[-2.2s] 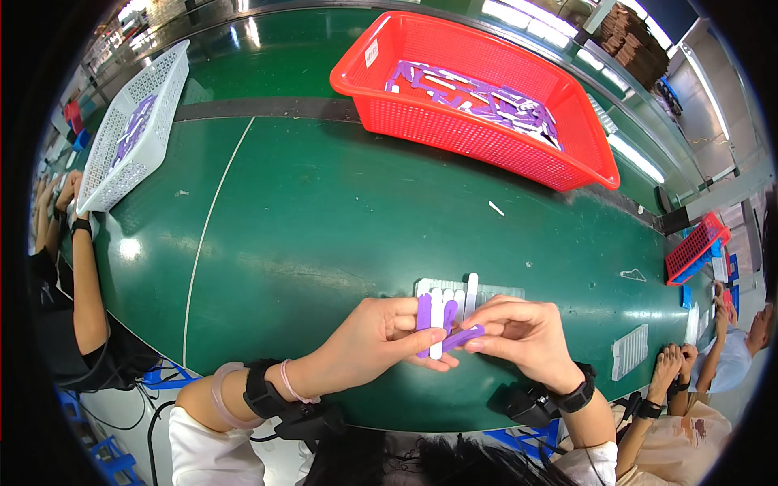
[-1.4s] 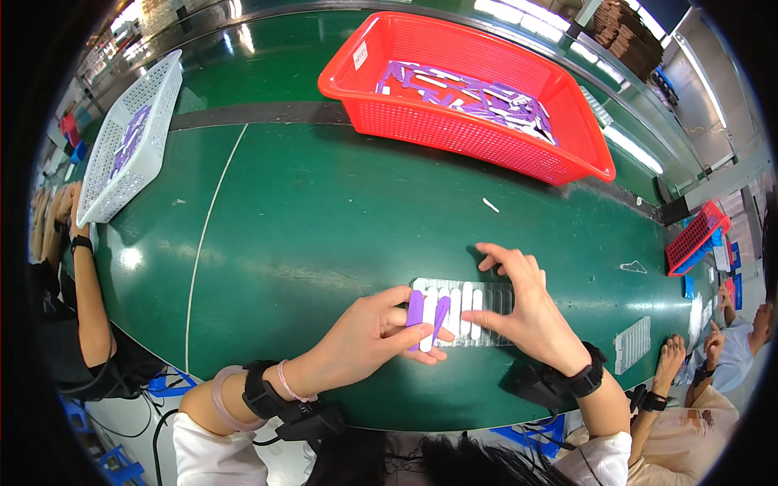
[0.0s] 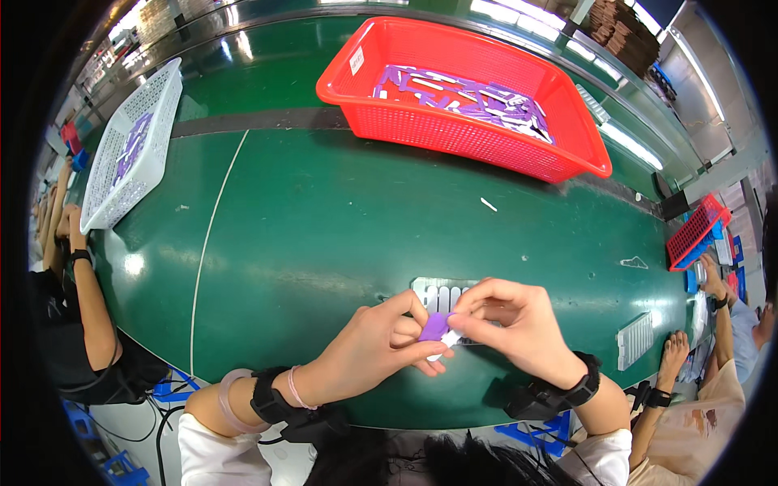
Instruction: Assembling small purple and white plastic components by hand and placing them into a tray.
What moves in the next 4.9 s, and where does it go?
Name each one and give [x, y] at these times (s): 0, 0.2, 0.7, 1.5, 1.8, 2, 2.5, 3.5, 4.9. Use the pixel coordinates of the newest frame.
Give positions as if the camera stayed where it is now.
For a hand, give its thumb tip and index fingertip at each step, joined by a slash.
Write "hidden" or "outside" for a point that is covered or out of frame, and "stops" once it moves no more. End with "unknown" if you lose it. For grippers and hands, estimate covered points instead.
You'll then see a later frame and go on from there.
clear plastic slotted tray: [463, 304] [463, 304] [463, 304] [463, 304] [463, 304] [463, 304] [511, 290] [636, 279] [636, 279]
clear plastic slotted tray: [635, 340] [635, 340] [635, 340] [635, 340] [635, 340] [635, 340] [628, 344] [620, 348] [406, 309]
small bunch of purple and white sticks: [438, 332] [428, 326] [441, 334] [440, 346] [441, 347] [441, 348] [440, 339] [458, 329] hidden
left hand: [439, 343]/[421, 336] [438, 339]/[425, 329] [439, 340]/[444, 329] [437, 353]/[445, 334] [438, 354]/[447, 336] [438, 353]/[447, 338] [434, 348]/[456, 344] [444, 336]/[461, 343] [328, 197]/[359, 203]
right hand: [457, 322]/[457, 311] [513, 291]/[519, 277] [489, 340]/[491, 311] [506, 363]/[509, 337] [498, 361]/[505, 328] [500, 354]/[505, 299] [582, 305]/[577, 231] [628, 369]/[629, 324] [396, 319]/[395, 256]

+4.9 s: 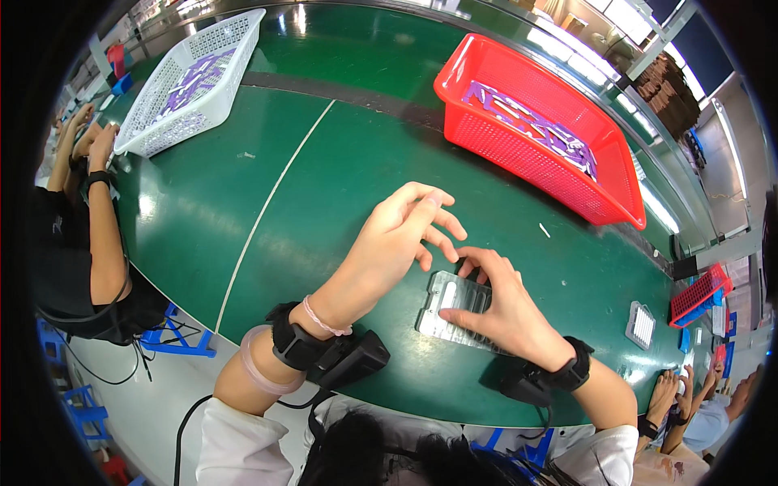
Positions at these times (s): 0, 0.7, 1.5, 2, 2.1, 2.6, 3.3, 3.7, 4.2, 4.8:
clear plastic slotted tray: [464, 311] [515, 308] stops
large bunch of purple and white sticks: hidden hidden hidden hidden hidden [502, 152] [532, 87] [583, 170] [487, 281] [487, 302]
left hand: [432, 193]/[451, 205] [425, 173]/[422, 154] [414, 129]/[407, 100] [471, 128]/[477, 93] [501, 163]/[495, 139] [492, 164]/[498, 152] [543, 88]/[534, 95] [597, 173]/[586, 189] [497, 292]/[492, 300] [494, 320]/[491, 317]
right hand: [448, 320]/[458, 262] [573, 233]/[574, 222] [564, 243]/[560, 220] [586, 222]/[589, 199] [588, 221]/[590, 199] [586, 213]/[587, 201] [592, 212]/[593, 197] [610, 201]/[616, 167] [492, 353]/[513, 259] [524, 310]/[520, 293]

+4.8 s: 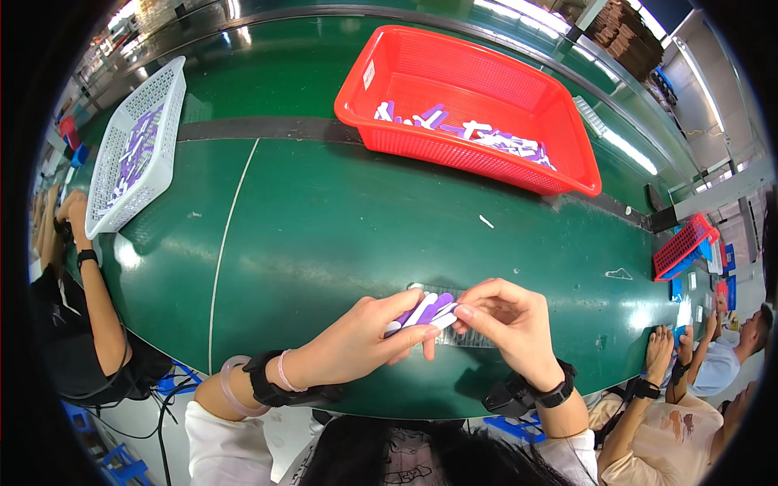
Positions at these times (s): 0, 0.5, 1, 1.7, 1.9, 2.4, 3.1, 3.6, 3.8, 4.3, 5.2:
large bunch of purple and white sticks: [424, 313] [393, 290] [396, 296] [402, 302] [395, 298] [404, 303] [398, 300] [400, 299] [406, 304] [402, 306] [398, 312]
left hand: [431, 330]/[433, 325] [408, 295]/[413, 296] [407, 304]/[410, 306] [407, 310]/[418, 310] [402, 296]/[420, 304] [415, 311]/[416, 318] [414, 311]/[413, 314] [409, 310]/[414, 310] [416, 318]/[422, 313] [418, 318]/[414, 325] [417, 329]/[421, 331]
right hand: [462, 316]/[459, 298] [482, 298]/[479, 287] [457, 368]/[448, 343] [449, 303]/[444, 288] [460, 301]/[460, 283] [484, 354]/[482, 294] [464, 295]/[464, 288] [433, 354]/[439, 334] [432, 332]/[438, 308] [466, 331]/[458, 310] [475, 289]/[475, 283]

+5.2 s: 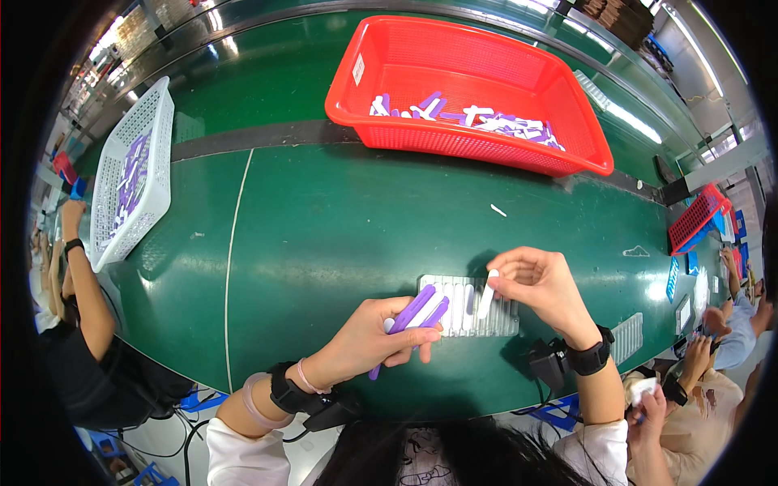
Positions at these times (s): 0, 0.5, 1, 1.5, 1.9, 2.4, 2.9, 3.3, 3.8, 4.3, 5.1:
white paper slip: [643, 390] [643, 390] [643, 390] [643, 390] [643, 390] [643, 390] [611, 366] [583, 329] [535, 240] [315, 188] [353, 144]
large bunch of purple and white sticks: [413, 315] [420, 317] [408, 312] [406, 315] [408, 314] [406, 315] [406, 313] [407, 313] [419, 312] [425, 315] [430, 315]
left hand: [435, 332]/[439, 332] [433, 327]/[437, 328] [425, 331]/[430, 321] [415, 322]/[417, 316] [416, 318]/[418, 315] [413, 318]/[414, 316] [413, 316]/[416, 310] [418, 317]/[423, 311] [430, 318]/[433, 317] [441, 326]/[442, 324] [441, 325]/[442, 326]
right hand: [492, 284]/[491, 277] [483, 302]/[484, 272] [452, 322]/[439, 310] [436, 318]/[431, 313] [490, 332]/[502, 309] [552, 386]/[575, 369] [543, 398]/[569, 380] [534, 377]/[553, 345] [540, 270]/[535, 247] [361, 240]/[336, 204] [366, 213]/[366, 158]

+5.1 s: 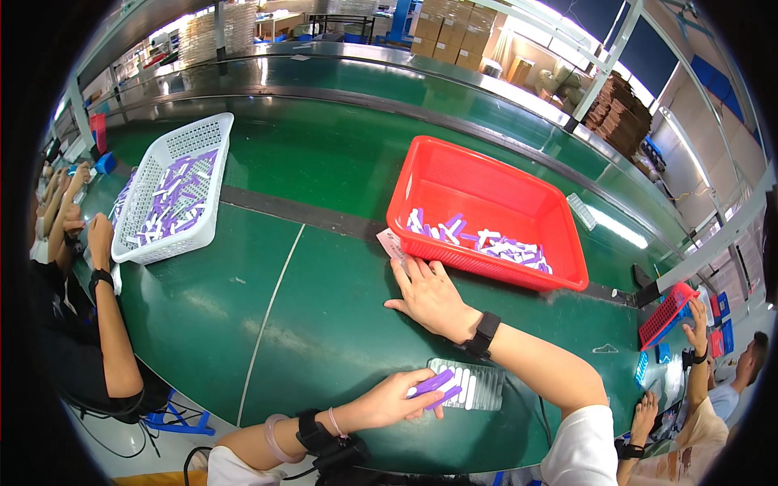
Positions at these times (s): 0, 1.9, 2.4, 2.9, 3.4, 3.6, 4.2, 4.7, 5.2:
large bunch of purple and white sticks: [434, 388] [416, 385] [417, 381] [419, 389] [425, 392] [419, 390] [422, 397] [430, 397] [432, 400]
left hand: [443, 396]/[442, 397] [436, 391]/[434, 389] [434, 386]/[433, 384] [439, 399]/[434, 403] [441, 401]/[439, 402] [438, 400]/[436, 399] [439, 401]/[443, 403] [442, 406]/[447, 404] [444, 412]/[451, 413]
right hand: [388, 303]/[396, 259] [495, 381]/[495, 372] [475, 428]/[476, 405] [468, 411]/[473, 385] [478, 383]/[477, 379] [505, 381]/[510, 373] [474, 410]/[474, 393] [461, 412]/[454, 389] [467, 406]/[462, 394]

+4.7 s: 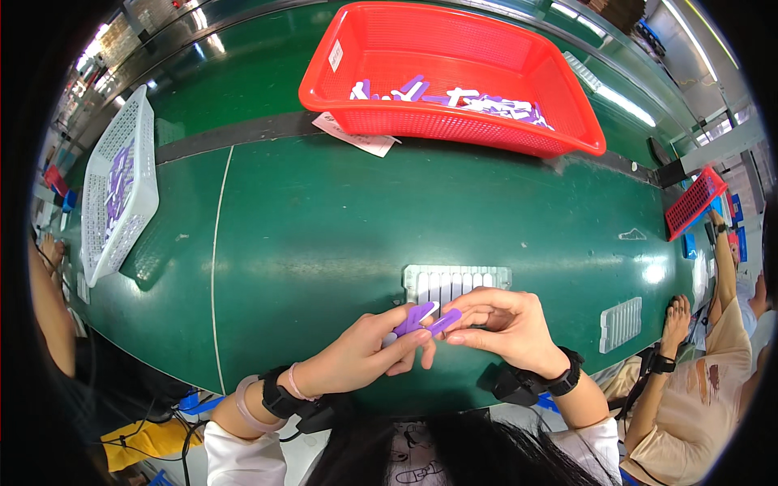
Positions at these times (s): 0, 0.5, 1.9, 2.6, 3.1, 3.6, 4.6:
clear plastic slotted tray: [620, 324] [620, 324] [620, 324] [485, 304] [454, 295] stops
large bunch of purple and white sticks: [412, 322] [416, 326] [388, 295] [395, 302] [375, 288] [383, 281] [384, 289]
left hand: [428, 335]/[438, 327] [432, 343]/[445, 340] [409, 297]/[411, 295] [412, 307]/[419, 298] [401, 288]/[412, 275] [394, 286]/[403, 269] [392, 282]/[403, 279]
right hand: [455, 340]/[442, 308] [463, 329]/[454, 313] [637, 355]/[641, 300] [508, 335]/[509, 273] [449, 264]/[447, 261] [430, 270]/[435, 250] [467, 339]/[452, 315]

